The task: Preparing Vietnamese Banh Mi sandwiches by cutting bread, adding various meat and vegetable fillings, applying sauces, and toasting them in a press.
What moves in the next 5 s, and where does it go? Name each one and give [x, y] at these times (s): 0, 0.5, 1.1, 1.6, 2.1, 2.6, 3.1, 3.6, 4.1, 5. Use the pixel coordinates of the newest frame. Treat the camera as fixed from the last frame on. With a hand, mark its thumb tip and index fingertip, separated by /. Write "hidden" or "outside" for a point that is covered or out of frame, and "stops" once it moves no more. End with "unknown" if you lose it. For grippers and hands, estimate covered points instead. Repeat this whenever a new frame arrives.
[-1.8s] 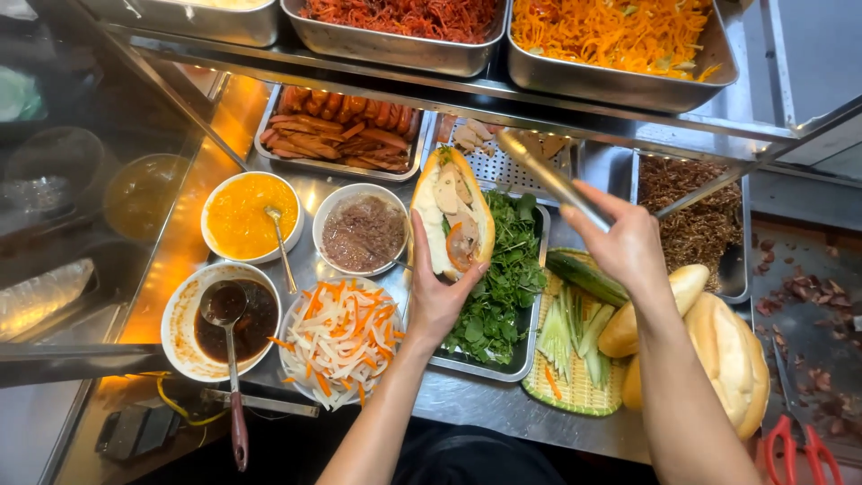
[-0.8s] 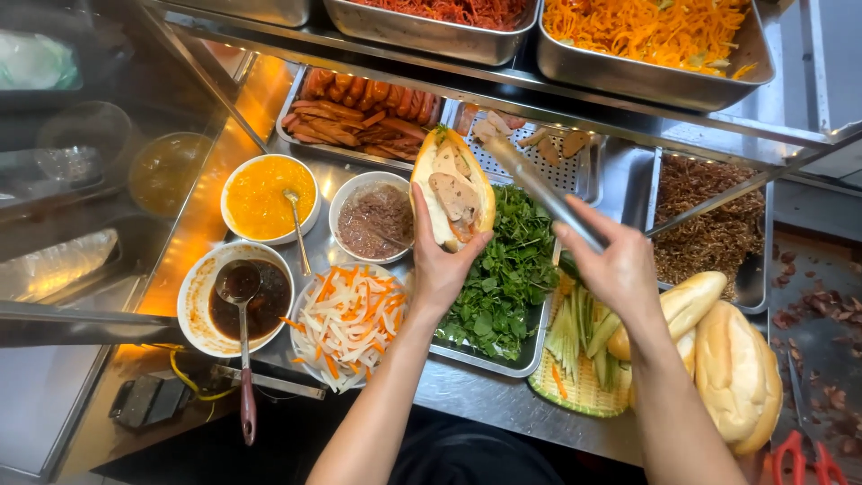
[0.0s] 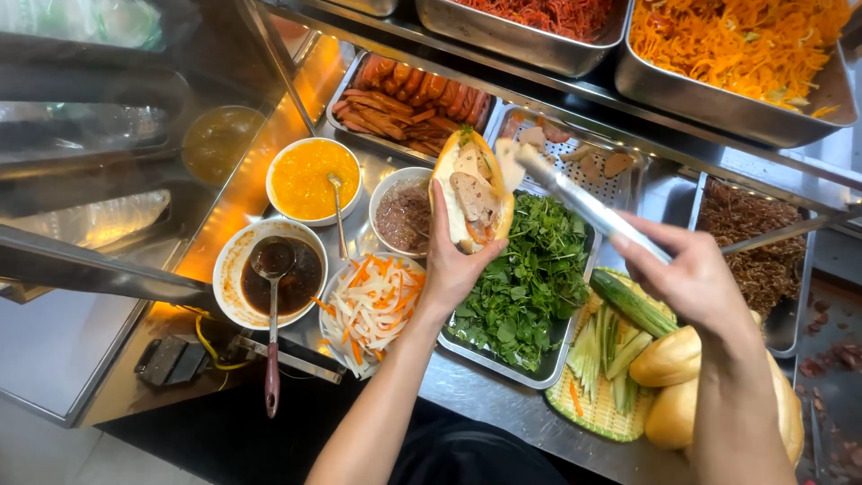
filled baguette sandwich: [471, 191] [401, 198] [251, 354] [274, 381] [299, 378] [288, 363] [312, 368] [275, 338] [238, 251] [269, 213]
metal tongs: [593, 210] [541, 294] [396, 338] [422, 400] [357, 442] [363, 451] [400, 420] outside outside outside
brownish pork roll slice: [474, 197] [401, 196] [252, 362] [275, 383] [293, 382] hidden hidden hidden hidden hidden
pale pork roll slice: [509, 162] [408, 238] [272, 399] [294, 418] [317, 424] [307, 412] hidden hidden hidden hidden
bunch of pickled radish and carrot strips: hidden hidden [336, 343] [294, 378] [242, 397] [226, 404] [299, 380] [264, 343] [214, 256] [249, 217]
left hand: [503, 245]/[430, 182] [443, 256]/[351, 193] [315, 402]/[198, 377] [332, 421]/[221, 395] [360, 432]/[246, 387] [348, 416]/[236, 365] [370, 420]/[248, 353] [279, 418]/[217, 299] [232, 318]/[203, 224] [260, 270]/[233, 187]
right hand: [612, 245]/[607, 213] [565, 351]/[576, 297] [437, 355]/[425, 307] [475, 418]/[467, 366] [401, 464]/[409, 401] [418, 484]/[424, 421] [458, 449]/[454, 372] outside outside [406, 0]/outside

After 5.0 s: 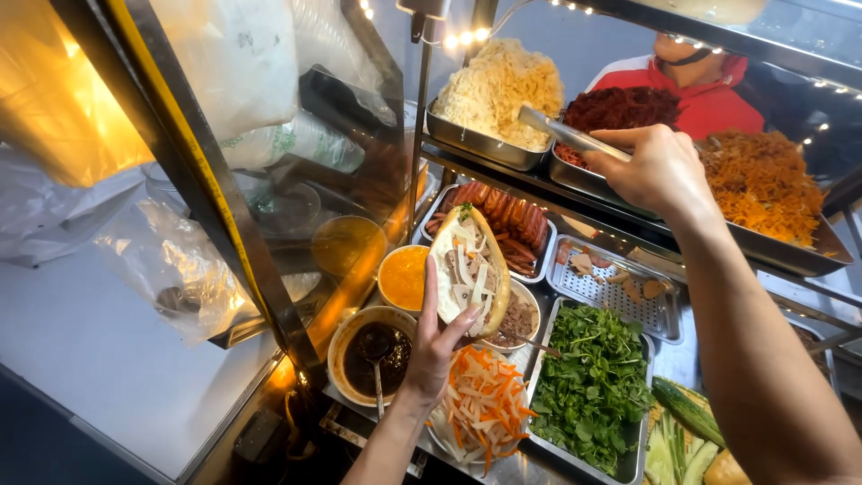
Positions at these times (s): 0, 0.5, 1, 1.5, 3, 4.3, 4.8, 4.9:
filled baguette sandwich: [467, 273] [473, 283] [465, 316] [474, 338] [321, 449] [358, 390] [376, 379] [373, 393]
metal tongs: [572, 136] [540, 285] [578, 365] [583, 387] [589, 444] stops
sauce ladle with reddish-brown handle: [379, 384] [379, 384] [379, 384] [379, 384] [379, 384] [476, 321] [490, 348] [486, 333]
bunch of pickled radish and carrot strips: [469, 272] [477, 299] [461, 323] [465, 344] hidden hidden hidden hidden
bunch of pale shredded meat floss: [523, 117] [463, 247] [477, 320] [486, 346] [333, 453] [376, 393] [397, 381] [395, 385]
left hand: [472, 309]/[427, 257] [465, 330]/[431, 276] [459, 358]/[425, 307] [470, 384]/[433, 329] outside/[266, 466] [355, 451]/[318, 395] [365, 434]/[325, 371] [369, 455]/[327, 383]
right hand: [586, 158]/[593, 139] [567, 316]/[566, 282] [606, 409]/[597, 365] [613, 432]/[604, 386] [434, 461]/[409, 419] [526, 328]/[516, 321] [565, 360]/[551, 348] [569, 354]/[554, 340]

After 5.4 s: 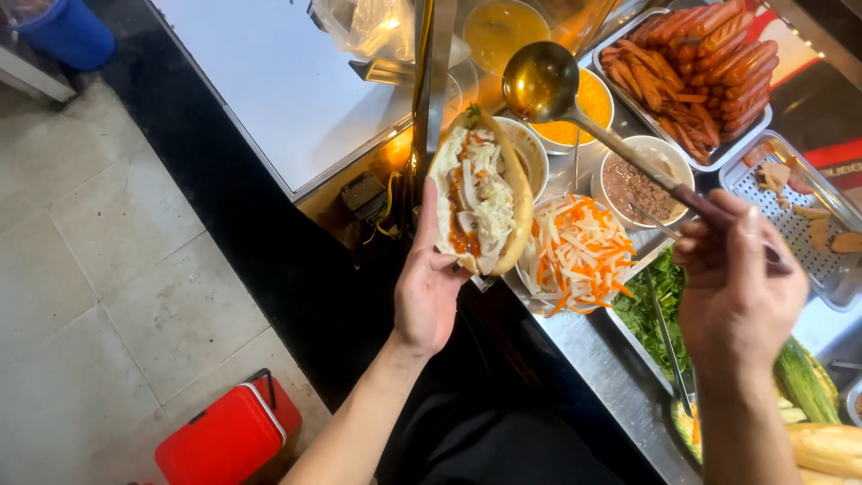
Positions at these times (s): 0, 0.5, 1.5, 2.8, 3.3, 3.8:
filled baguette sandwich: [480, 193] [532, 195] [638, 185] [669, 172] [654, 170] [711, 303]
metal tongs: [669, 344] [669, 344] [677, 320] [694, 221] [709, 227] [715, 347]
sauce ladle with reddish-brown handle: [640, 162] [581, 176] [506, 194] stops
bunch of pale shredded meat floss: [494, 205] [545, 211] [643, 203] hidden [661, 183] [715, 327]
left hand: [450, 253]/[430, 179] [502, 260]/[484, 174] [589, 159]/[639, 150] [653, 153]/[653, 128] [643, 146]/[641, 128] [722, 287]/[740, 292]
right hand: [734, 218]/[709, 200] [572, 241]/[573, 224] [673, 347]/[705, 336] [689, 283]/[724, 247] [700, 290]/[745, 256] [670, 371]/[697, 366]

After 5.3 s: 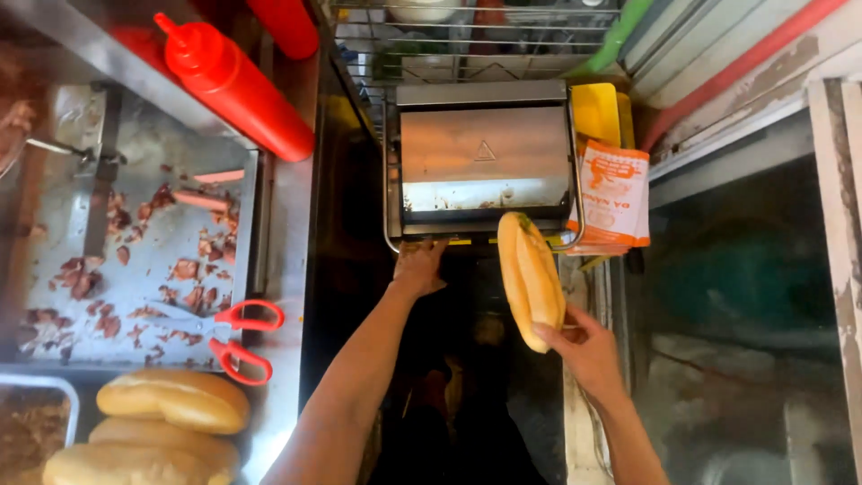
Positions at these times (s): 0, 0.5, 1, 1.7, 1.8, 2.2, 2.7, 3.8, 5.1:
filled baguette sandwich: [531, 280] [480, 249] [455, 178] hidden hidden hidden hidden hidden hidden
split baguette roll: [128, 466] [128, 466] [128, 466] [128, 466] [128, 466] [128, 466] [129, 473] outside outside
sandwich press metal lid: [482, 162] [500, 95] [497, 63] [435, 147] [381, 190] [381, 190] [381, 190] hidden hidden
left hand: [455, 274]/[442, 241] [435, 171]/[424, 155] [432, 130]/[427, 119] [444, 249]/[429, 231] [427, 248]/[422, 219] outside/[88, 475] outside outside outside
right hand: [534, 328]/[556, 307] [480, 284]/[499, 267] [451, 188]/[466, 188] [436, 259]/[435, 263] [415, 240]/[415, 240] [207, 326]/[208, 327] [174, 431]/[168, 426] outside outside

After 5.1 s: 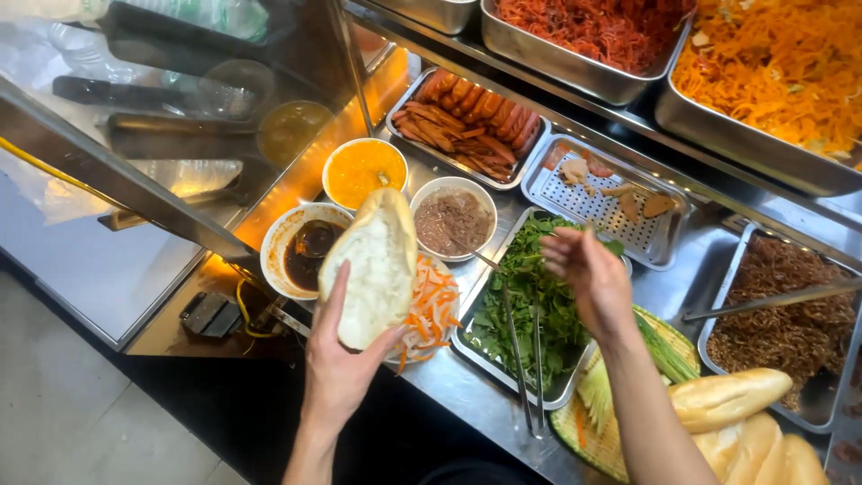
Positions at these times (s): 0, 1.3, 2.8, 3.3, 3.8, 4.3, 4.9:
split baguette roll: [369, 269] [270, 269] [327, 224] [280, 236] [332, 223] [317, 198] [251, 212]
small metal spoon: [384, 181] [385, 173] [418, 206] [393, 256] [362, 196] stops
metal pâté spoon: [480, 256] [480, 256] [480, 256] [480, 256] [470, 249] [470, 252] [453, 226]
left hand: [400, 332]/[344, 263] [285, 311]/[231, 261] [319, 291]/[275, 210] [292, 295]/[227, 226] [348, 280]/[276, 204] [348, 256]/[263, 187] [292, 262]/[198, 212]
right hand: [581, 234]/[551, 233] [379, 178]/[377, 173] [385, 213]/[377, 214] [368, 263]/[356, 254] [476, 240]/[477, 236] [541, 292]/[534, 288] [458, 234]/[456, 230]

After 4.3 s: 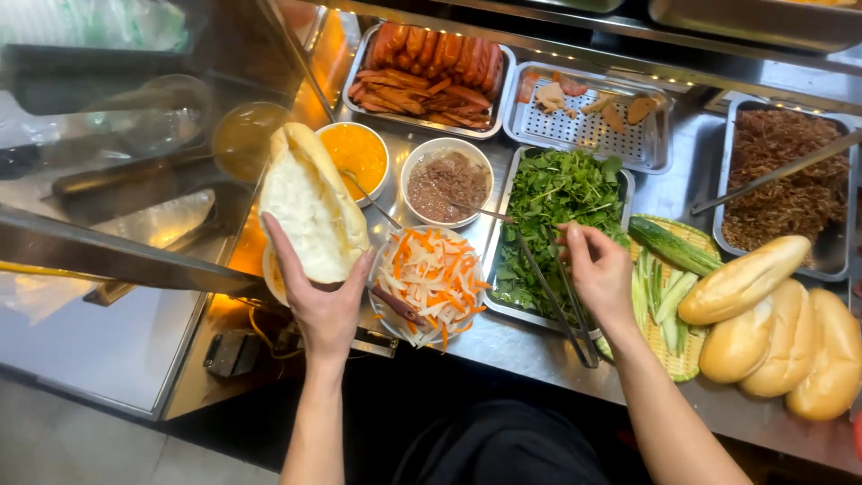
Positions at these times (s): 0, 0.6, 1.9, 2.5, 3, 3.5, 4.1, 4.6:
split baguette roll: [312, 205] [242, 244] [389, 181] [360, 218] [256, 260] [243, 331] [229, 365] outside
metal pâté spoon: [482, 212] [459, 190] [455, 265] [478, 159] [481, 206] stops
left hand: [369, 255]/[259, 211] [316, 280]/[199, 260] [419, 252]/[361, 165] [393, 281]/[324, 214] [333, 301]/[208, 287] [316, 371]/[200, 372] [305, 405]/[184, 411] outside
right hand: [566, 230]/[556, 227] [464, 196]/[460, 193] [491, 291]/[472, 285] [507, 163]/[491, 162] [515, 194]/[510, 185] [483, 96]/[466, 110] [477, 137]/[459, 153] outside

